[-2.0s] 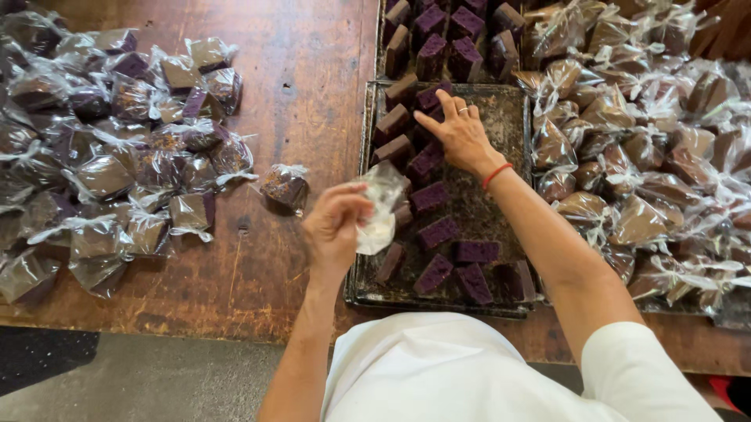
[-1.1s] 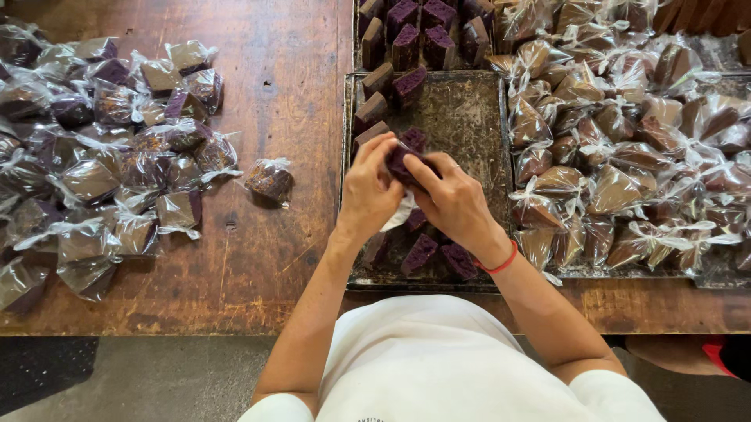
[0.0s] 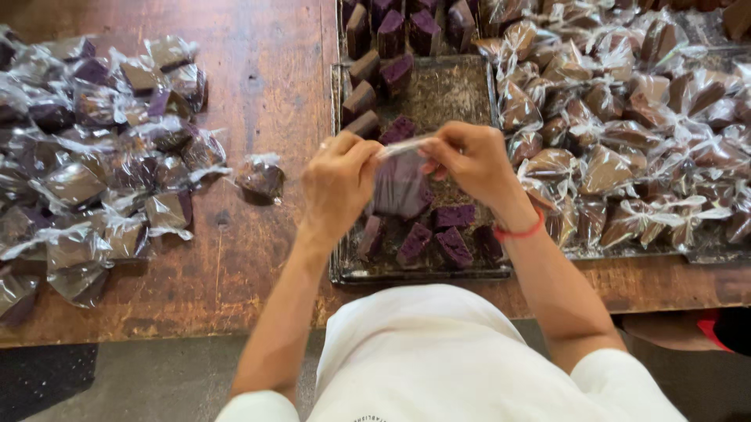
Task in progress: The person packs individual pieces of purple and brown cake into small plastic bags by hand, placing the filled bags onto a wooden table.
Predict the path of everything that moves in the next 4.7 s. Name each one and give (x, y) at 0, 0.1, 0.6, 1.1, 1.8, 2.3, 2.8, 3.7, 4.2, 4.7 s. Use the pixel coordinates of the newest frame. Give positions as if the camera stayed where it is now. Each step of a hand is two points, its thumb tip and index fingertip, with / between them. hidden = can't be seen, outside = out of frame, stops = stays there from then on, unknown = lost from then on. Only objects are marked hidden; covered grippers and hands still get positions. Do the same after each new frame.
purple cake slice: (401, 188) (394, 123) (383, 187) (399, 212) (387, 181) (170, 178) stops
purple cake slice: (399, 129) (399, 129) (399, 129) (399, 129) (399, 129) (399, 129) (399, 129) (397, 133) (402, 115) (395, 153)
bundle of empty plastic bags: (389, 206) (385, 205) (378, 210) (369, 207) (356, 203) (330, 203) (396, 199) (346, 193) (353, 181) (391, 202)
small clear plastic bag: (401, 176) (394, 129) (381, 172) (399, 205) (387, 176) (170, 178) stops
small clear plastic bag: hidden hidden hidden hidden hidden hidden (398, 152) (368, 157) (375, 172) (389, 175)
left hand: (380, 153)/(376, 152) (381, 177)/(387, 179) (382, 157)/(387, 153) (392, 167)/(394, 160) (363, 157)/(365, 159) (321, 186)/(289, 140) (386, 161)/(380, 148) (325, 164)/(321, 156) (351, 174)/(341, 154) (392, 168)/(384, 126)
right hand: (426, 149)/(421, 158) (440, 166)/(433, 171) (401, 179)/(398, 176) (404, 163)/(395, 159) (405, 170)/(409, 168) (370, 184)/(366, 163) (424, 156)/(419, 159) (411, 139)/(401, 121) (418, 118)/(413, 101) (411, 170)/(407, 141)

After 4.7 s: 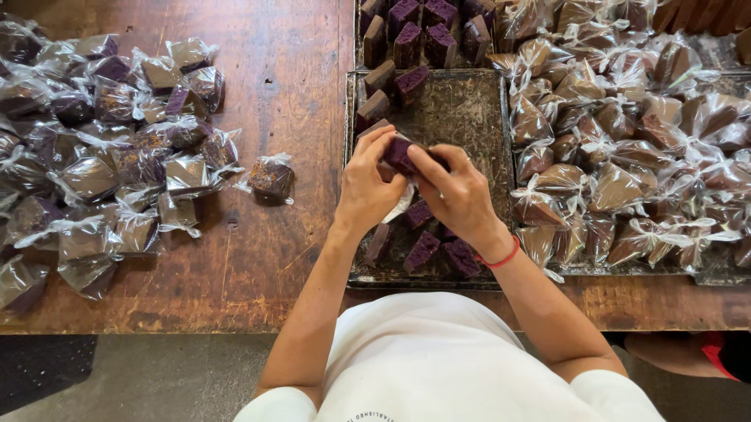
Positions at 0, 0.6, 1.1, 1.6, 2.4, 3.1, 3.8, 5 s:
purple cake slice: (405, 157) (399, 173) (400, 165) (410, 121) (415, 226) (355, 232) (279, 235) (279, 235)
bundle of empty plastic bags: (398, 205) (391, 220) (376, 195) (397, 227) hidden hidden (382, 202) (375, 226)
small clear plastic bag: (397, 178) (399, 170) (400, 156) (406, 130) (416, 222) (354, 230) (281, 233) (281, 233)
left hand: (400, 172)/(394, 129) (402, 194)/(404, 140) (394, 178)/(385, 129) (396, 182)/(399, 181) (408, 205)/(403, 199) (331, 210)/(329, 211) (372, 181)/(362, 155) (353, 193)/(357, 199)
right hand: (419, 175)/(417, 145) (405, 193)/(404, 172) (425, 172)/(433, 155) (450, 182)/(443, 181) (412, 186)/(400, 183) (363, 226)/(362, 221) (397, 176)/(395, 177) (410, 165)/(413, 167)

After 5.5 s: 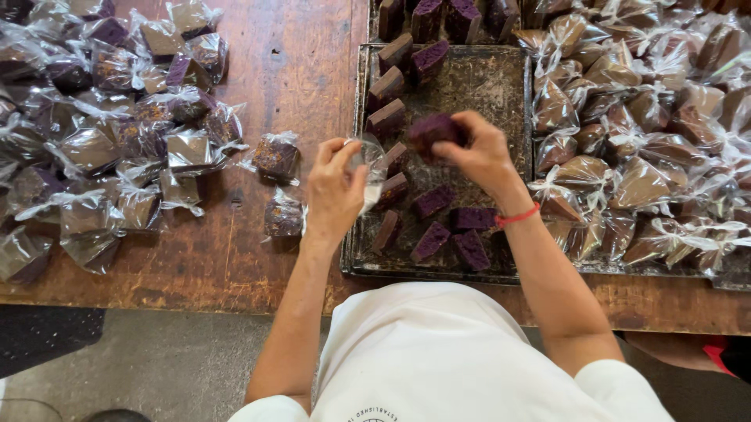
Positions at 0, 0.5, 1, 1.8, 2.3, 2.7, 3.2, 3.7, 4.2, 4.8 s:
purple cake slice: (434, 135) (417, 146) (410, 162) (409, 185) (438, 212) (414, 216) (421, 222) (375, 225) (222, 210) (222, 210)
bundle of empty plastic bags: (370, 193) (410, 202) (418, 208) (382, 186) (386, 203) (390, 251) (338, 218) (358, 260) (334, 239) (404, 206)
small clear plastic bag: (366, 161) (404, 167) (405, 162) (407, 173) (434, 203) (412, 210) (420, 217) (375, 222) (221, 214) (221, 214)
left hand: (364, 170)/(360, 148) (407, 170)/(403, 123) (403, 176)/(415, 126) (389, 165)/(386, 142) (392, 165)/(389, 161) (407, 206)/(413, 209) (410, 210)/(411, 205) (364, 219)/(361, 219) (303, 190)/(314, 176) (386, 168)/(389, 168)
right hand: (436, 153)/(439, 133) (431, 165)/(442, 132) (408, 169)/(412, 123) (441, 165)/(438, 163) (457, 173)/(452, 167) (415, 204)/(415, 198) (418, 197)/(413, 197) (385, 225)/(383, 222) (348, 244)/(342, 210) (479, 135)/(473, 147)

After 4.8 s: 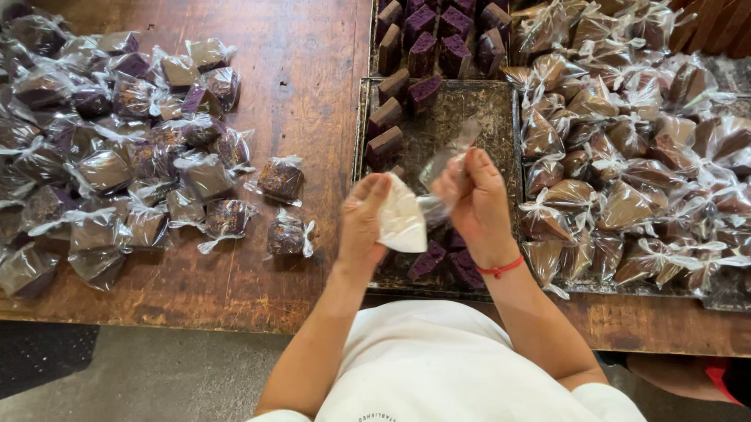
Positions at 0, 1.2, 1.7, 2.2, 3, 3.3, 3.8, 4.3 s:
purple cake slice: (425, 91) (423, 83) (409, 157) (443, 204) (418, 209) (418, 202) (422, 203) (409, 201)
bundle of empty plastic bags: (401, 219) (351, 233) (392, 197) hidden hidden hidden hidden (399, 218)
small clear plastic bag: (447, 168) (363, 187) (401, 190) (437, 197) (414, 199) (414, 193) (420, 193) (406, 193)
left hand: (384, 184)/(387, 184) (341, 201)/(337, 197) (391, 191)/(380, 156) (424, 218)/(436, 179) (407, 213)/(414, 177) (417, 207)/(426, 162) (405, 178)/(399, 172) (392, 165)/(381, 171)
right hand: (470, 153)/(464, 163) (417, 110)/(408, 76) (417, 161)/(424, 136) (434, 214)/(444, 188) (438, 217)/(429, 181) (427, 202)/(419, 173) (447, 174)/(449, 181) (426, 204)/(426, 199)

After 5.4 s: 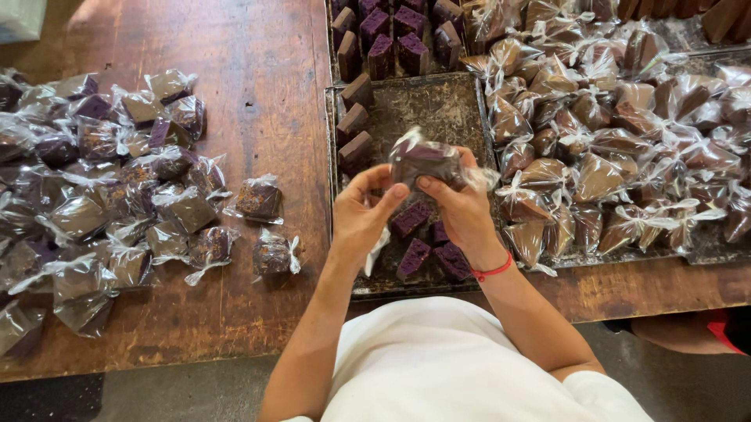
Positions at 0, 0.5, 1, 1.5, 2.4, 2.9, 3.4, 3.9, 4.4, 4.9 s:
purple cake slice: (425, 168) (408, 178) (413, 173) (406, 183) (440, 208) (392, 150) (413, 259) (365, 245) (339, 230) (205, 212)
bundle of empty plastic bags: (375, 250) (376, 238) (402, 251) (392, 249) (364, 246) (346, 244) (352, 260) (358, 277) (334, 282) (340, 220)
small clear plastic bag: (427, 164) (401, 172) (407, 169) (405, 178) (434, 199) (395, 155) (410, 252) (365, 243) (338, 227) (205, 212)
left hand: (397, 189)/(383, 170) (344, 171)/(369, 175) (389, 185)/(395, 182) (393, 195)/(391, 173) (401, 175)/(394, 168) (373, 181)/(371, 186) (393, 217)/(389, 211) (373, 225)/(382, 224) (341, 224)/(344, 223) (298, 177)/(299, 157)
right hand: (425, 180)/(437, 154) (438, 169)/(433, 154) (439, 169)/(438, 153) (420, 163)/(419, 152) (433, 152)/(440, 146) (414, 190)/(412, 191) (401, 204)/(400, 202) (393, 209)/(384, 202) (369, 210)/(374, 205) (345, 210)/(342, 198)

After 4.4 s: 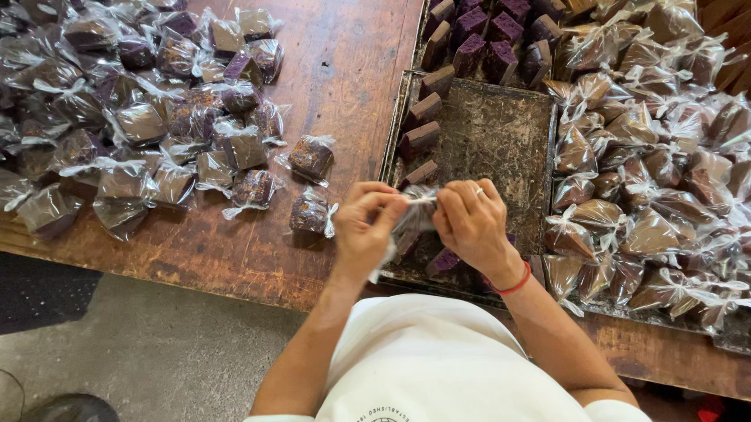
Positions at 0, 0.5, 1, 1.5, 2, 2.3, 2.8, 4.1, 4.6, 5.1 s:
purple cake slice: (417, 211) (291, 161) stops
purple cake slice with brown crust: (424, 110) (424, 110) (424, 110) (424, 110) (424, 110) (424, 110) (424, 110) (442, 119) (464, 165) (461, 165)
bundle of empty plastic bags: (381, 260) (404, 203) (448, 214) (395, 212) (405, 236) (414, 226) (399, 230) hidden hidden hidden
small clear plastic bag: (417, 207) (291, 161) stops
small clear plastic bag: hidden hidden (464, 150) (459, 156) (473, 156) (464, 154) (440, 165) (422, 152) (466, 152) (466, 159)
left hand: (404, 207)/(406, 207) (383, 149)/(386, 131) (432, 176)/(435, 177) (423, 147)/(428, 132) (440, 174)/(437, 171) (427, 168)/(426, 155) (403, 159)/(408, 147) (422, 152)/(420, 123) (447, 175)/(463, 137) (451, 176)/(478, 138)
right hand: (433, 201)/(441, 198) (409, 194)/(407, 183) (490, 161)/(482, 165) (477, 174)/(480, 170) (467, 177)/(479, 145) (448, 179)/(456, 171) (470, 167)/(467, 171) (452, 134)/(459, 118) (463, 180)/(470, 153) (467, 169)/(469, 146)

